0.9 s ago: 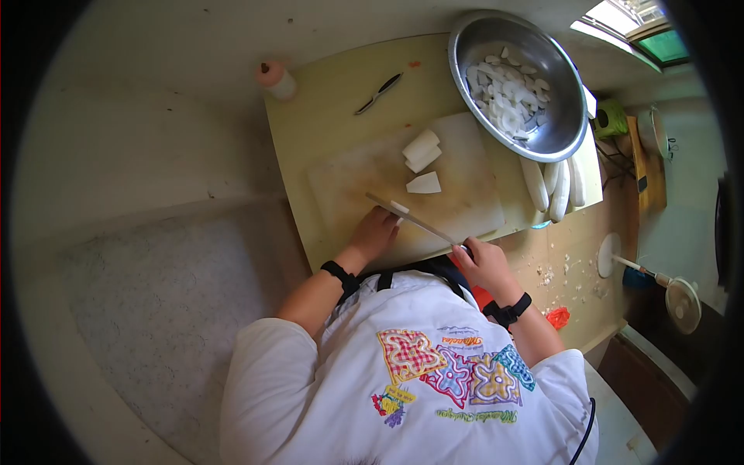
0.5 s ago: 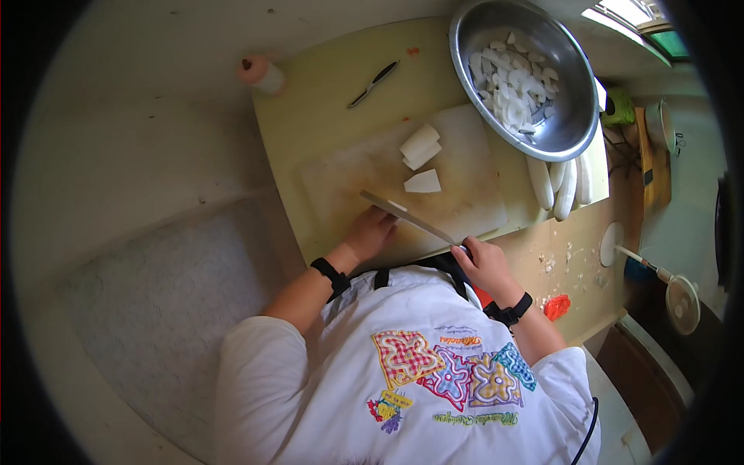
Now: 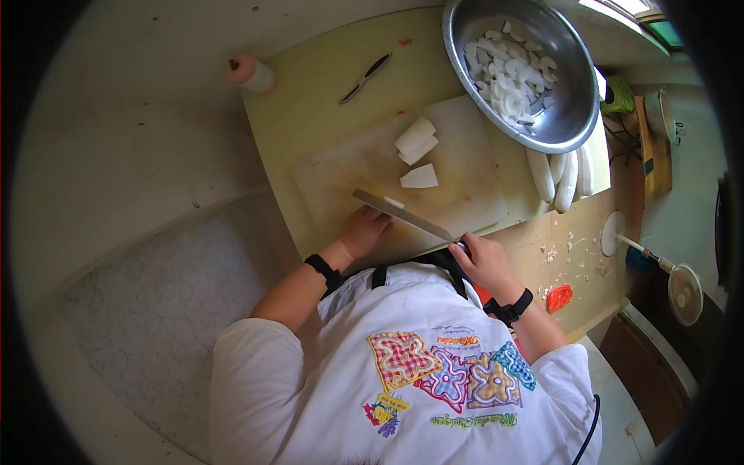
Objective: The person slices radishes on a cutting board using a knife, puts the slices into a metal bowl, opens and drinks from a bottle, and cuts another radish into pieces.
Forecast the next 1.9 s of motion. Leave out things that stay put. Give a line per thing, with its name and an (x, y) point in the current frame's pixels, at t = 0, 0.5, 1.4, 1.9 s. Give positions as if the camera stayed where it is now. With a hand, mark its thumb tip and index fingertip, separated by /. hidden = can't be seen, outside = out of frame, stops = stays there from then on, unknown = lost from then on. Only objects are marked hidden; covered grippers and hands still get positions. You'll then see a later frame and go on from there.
kitchen knife: (410, 220) (412, 217) (372, 195) (373, 196)
right hand: (451, 247)/(465, 247) (451, 241)/(467, 245) (412, 220)/(429, 222) (412, 221)/(430, 221)

